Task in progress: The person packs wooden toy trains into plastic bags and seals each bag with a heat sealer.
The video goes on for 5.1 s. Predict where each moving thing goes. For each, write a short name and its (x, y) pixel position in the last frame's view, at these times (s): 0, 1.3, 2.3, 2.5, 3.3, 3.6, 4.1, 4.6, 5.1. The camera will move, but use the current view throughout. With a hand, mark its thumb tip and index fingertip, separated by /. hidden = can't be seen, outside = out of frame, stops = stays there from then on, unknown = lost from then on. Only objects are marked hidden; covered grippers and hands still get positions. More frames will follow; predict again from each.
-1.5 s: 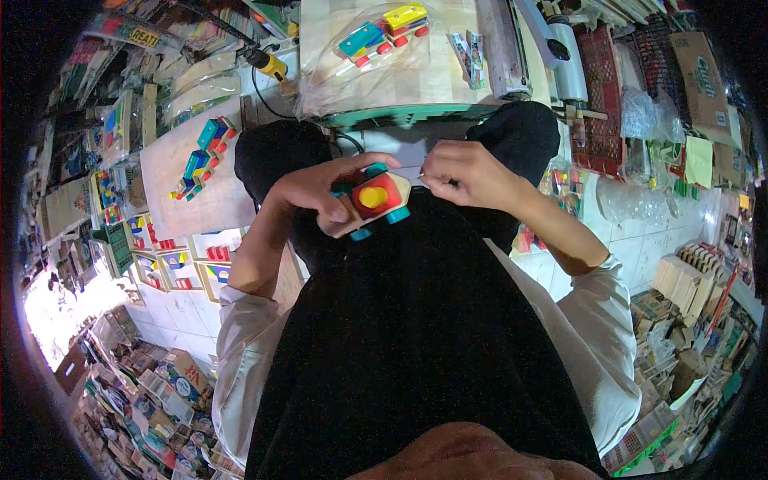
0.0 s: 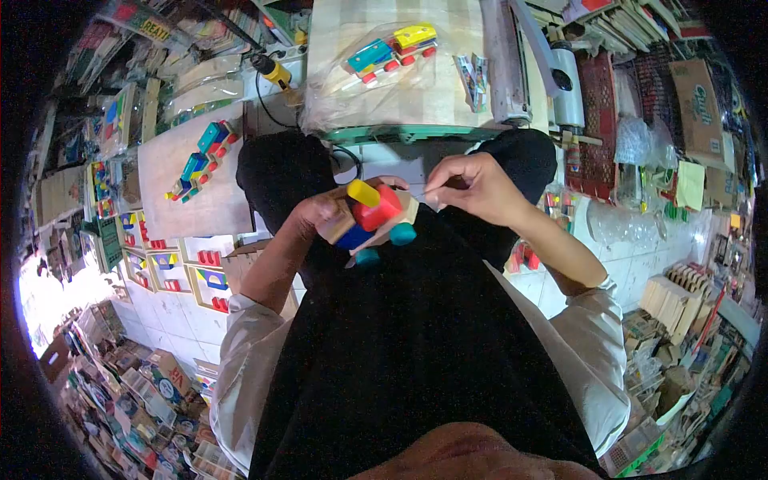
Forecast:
wooden toy locomotive with yellow chimney: (367, 217) (389, 126) (305, 79) (314, 82) (329, 89) (327, 90) (298, 83) (305, 67) (335, 72)
toy train carriage with teal roof: (372, 59) (372, 59) (372, 59) (372, 59) (372, 59) (372, 59) (359, 62) (361, 55) (386, 71)
toy train carriage with yellow roof: (414, 41) (414, 41) (414, 41) (414, 41) (414, 41) (414, 41) (413, 44) (413, 46) (437, 72)
clear plastic bag: (370, 67) (370, 67) (370, 67) (367, 63) (356, 60) (353, 62) (347, 71) (359, 53) (381, 68)
left hand: (333, 204)/(403, 186) (407, 146)/(369, 110) (294, 106)/(283, 62) (293, 104)/(284, 60) (297, 97)/(275, 54) (297, 97)/(273, 55) (269, 84)/(264, 55) (242, 54)/(246, 51) (267, 57)/(268, 55)
right hand: (435, 197)/(430, 191) (425, 126)/(425, 94) (309, 91)/(301, 71) (310, 87)/(301, 68) (314, 91)/(304, 71) (309, 90)/(310, 75) (372, 80)/(361, 50) (455, 23)/(448, 13) (480, 52)/(480, 40)

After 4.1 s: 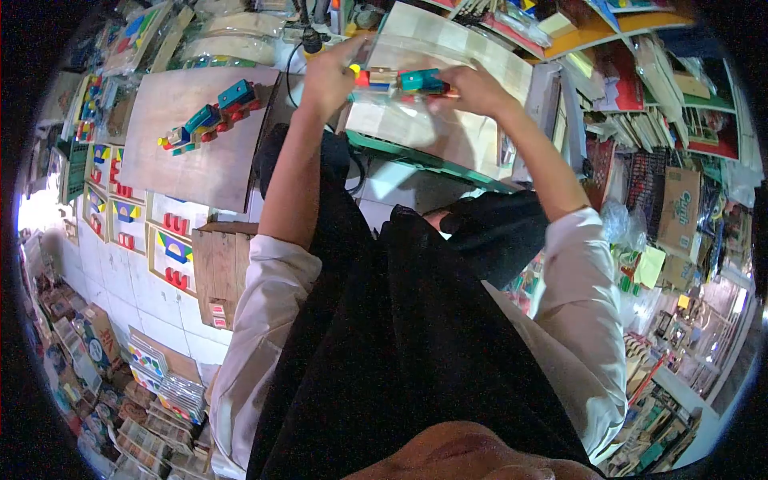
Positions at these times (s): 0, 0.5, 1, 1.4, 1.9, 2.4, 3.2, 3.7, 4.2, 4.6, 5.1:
wooden toy locomotive with yellow chimney: (374, 82) (386, 69) (416, 89) (417, 95) (401, 90) (396, 102) (401, 95) stops
toy train carriage with teal roof: (421, 84) (423, 77) (440, 102) (444, 103) (443, 103) (443, 115) (453, 102) stops
toy train carriage with yellow roof: (468, 86) (467, 87) (479, 119) (476, 117) (476, 131) (476, 127) (478, 128) (481, 128) (491, 126) (479, 130) (478, 132)
clear plastic bag: (410, 88) (431, 76) (450, 103) (442, 103) (427, 98) (423, 108) (428, 100) stops
left hand: (350, 69)/(362, 38) (330, 23)/(332, 22) (355, 40)/(354, 38) (360, 43)/(370, 39) (382, 61)/(383, 39) (395, 72)/(389, 33) (385, 82)/(384, 39) stops
right hand: (441, 110)/(439, 77) (526, 91)/(524, 79) (538, 125)/(542, 114) (491, 114)/(493, 93) (451, 104)/(444, 83) (416, 88)/(395, 67) (453, 100)/(450, 79) (449, 110)/(450, 94) (455, 115)/(453, 92) (443, 117)/(446, 95) (443, 115)/(449, 99)

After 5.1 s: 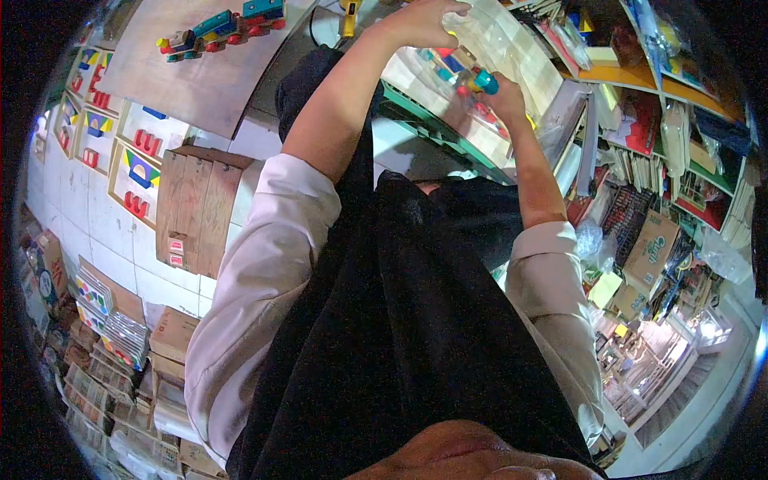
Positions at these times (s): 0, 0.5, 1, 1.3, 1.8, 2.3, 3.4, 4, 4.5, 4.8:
wooden toy locomotive with yellow chimney: (452, 61) (452, 61) (456, 57) (454, 57) (459, 58) (447, 53) (437, 52) (439, 45) (481, 72) (470, 66)
toy train carriage with teal roof: (482, 84) (482, 83) (483, 83) (490, 91) (492, 92) (492, 100) (492, 93) (496, 88) (517, 101) (508, 98)
toy train carriage with yellow roof: (498, 121) (499, 123) (516, 123) (511, 121) (508, 121) (509, 117) (510, 109) (516, 102) (548, 126) (540, 123)
clear plastic bag: (469, 74) (468, 76) (477, 79) (480, 86) (483, 89) (480, 92) (489, 93) (489, 88) (514, 96) (503, 92)
left hand: (455, 46)/(462, 7) (459, 48)/(464, 9) (460, 44)/(465, 12) (440, 43)/(464, 15) (452, 47)/(471, 21) (492, 88)/(498, 90) (482, 95)/(496, 82) (488, 89)/(495, 66) (450, 29)/(453, 20) (456, 5)/outside
right hand: (478, 95)/(488, 82) (481, 95)/(490, 79) (483, 97)/(490, 72) (504, 117)/(504, 89) (508, 119)/(506, 107) (512, 126)/(514, 106) (510, 116)/(515, 97) (518, 110)/(523, 96) (560, 123)/(578, 100) (542, 107)/(544, 93)

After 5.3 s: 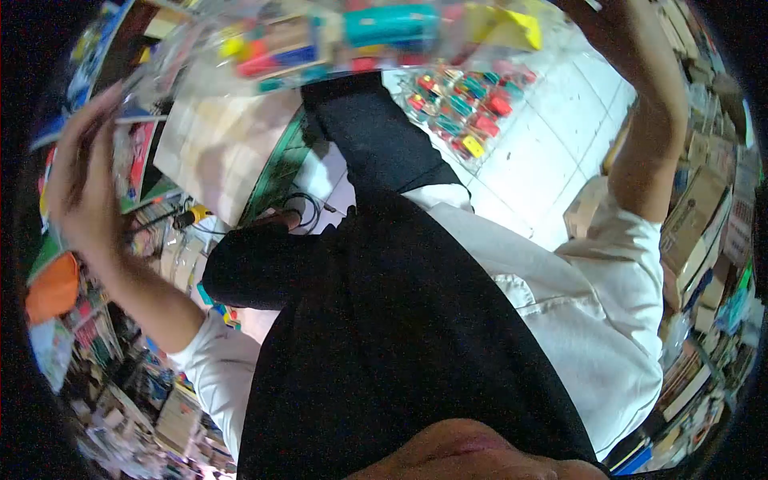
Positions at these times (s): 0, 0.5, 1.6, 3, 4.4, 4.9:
wooden toy locomotive with yellow chimney: (276, 50) (467, 112) hidden hidden hidden hidden
toy train carriage with teal roof: (390, 31) (512, 142) hidden hidden hidden hidden
toy train carriage with yellow roof: (502, 29) (551, 166) hidden hidden hidden hidden
clear plastic bag: (348, 42) (493, 130) (410, 142) hidden hidden hidden
second wooden toy locomotive with dark roof: (225, 337) (225, 337) (225, 337) (233, 327) (195, 157) (194, 164)
teal-roofed carriage with yellow and blue blocks: (216, 318) (216, 318) (216, 318) (220, 316) (208, 122) (206, 130)
teal-roofed carriage with red and blue blocks: (204, 294) (204, 294) (204, 294) (208, 304) (221, 78) (220, 71)
left hand: (107, 127)/(107, 99) (426, 83)/(429, 80) (364, 179)/(364, 146) (236, 331)/(227, 325) (198, 166)/(188, 152) (197, 172)/(187, 160)
right hand: outside (562, 169)/(558, 167) (412, 129)/(413, 116) (213, 297)/(197, 305) (230, 75)/(209, 79) (213, 104)/(183, 100)

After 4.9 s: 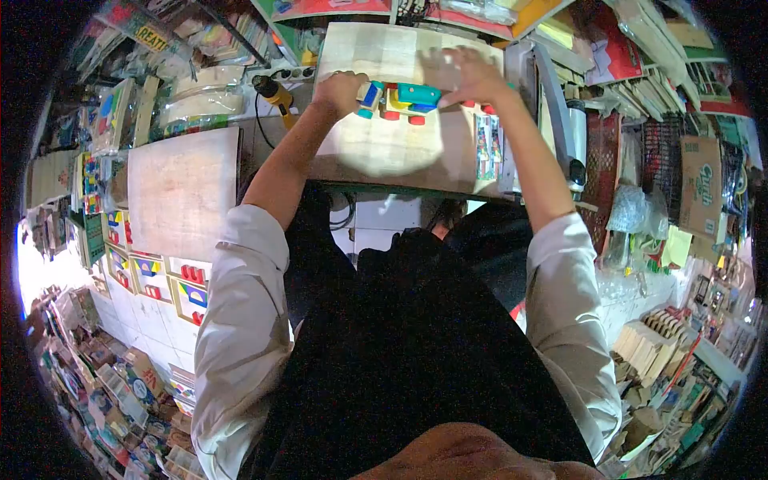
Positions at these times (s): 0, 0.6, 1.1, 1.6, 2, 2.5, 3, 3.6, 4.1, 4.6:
second wooden toy locomotive with dark roof: (366, 96) (352, 91) (347, 90) (351, 98) (346, 106) (368, 115) (405, 136) (433, 165) (404, 186) (370, 203)
teal-roofed carriage with yellow and blue blocks: (414, 100) (412, 90) (404, 88) (410, 103) (444, 96) stops
left hand: (356, 102)/(365, 82) (353, 99)/(364, 73) (358, 101)/(360, 71) (363, 103)/(361, 76) (317, 96)/(326, 79) (346, 99)/(352, 92) (364, 126)/(360, 125) (362, 142)/(367, 145) (363, 140)/(369, 150) (358, 147)/(359, 155)
right hand: (450, 102)/(444, 58) (416, 108)/(410, 79) (413, 99)/(412, 76) (420, 112)/(417, 89) (366, 114)/(363, 72) (383, 120)/(390, 96) (408, 139)/(403, 110) (424, 148)/(408, 123) (423, 155)/(402, 130) (411, 155)/(385, 133)

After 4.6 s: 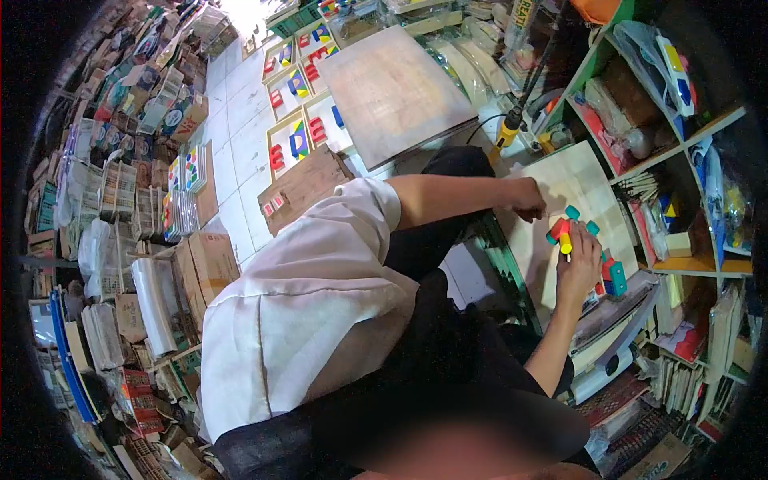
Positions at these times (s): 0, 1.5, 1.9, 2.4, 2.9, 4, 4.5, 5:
second wooden toy locomotive with dark roof: (564, 233) (577, 236) (575, 237) (577, 237) (572, 237) (575, 230) (585, 230) (565, 196)
left hand: (543, 214)/(537, 218) (554, 209)/(548, 215) (556, 214)/(550, 214) (554, 212)/(551, 212) (550, 209)/(545, 211) (550, 207)/(545, 215) (542, 188)/(539, 196) (529, 206)/(525, 208)
right hand: (567, 249)/(575, 223) (576, 251)/(589, 227) (574, 253)/(588, 229) (576, 251)/(589, 228) (569, 250)/(585, 229) (574, 244)/(588, 223) (579, 241)/(597, 227) (566, 202)/(571, 195)

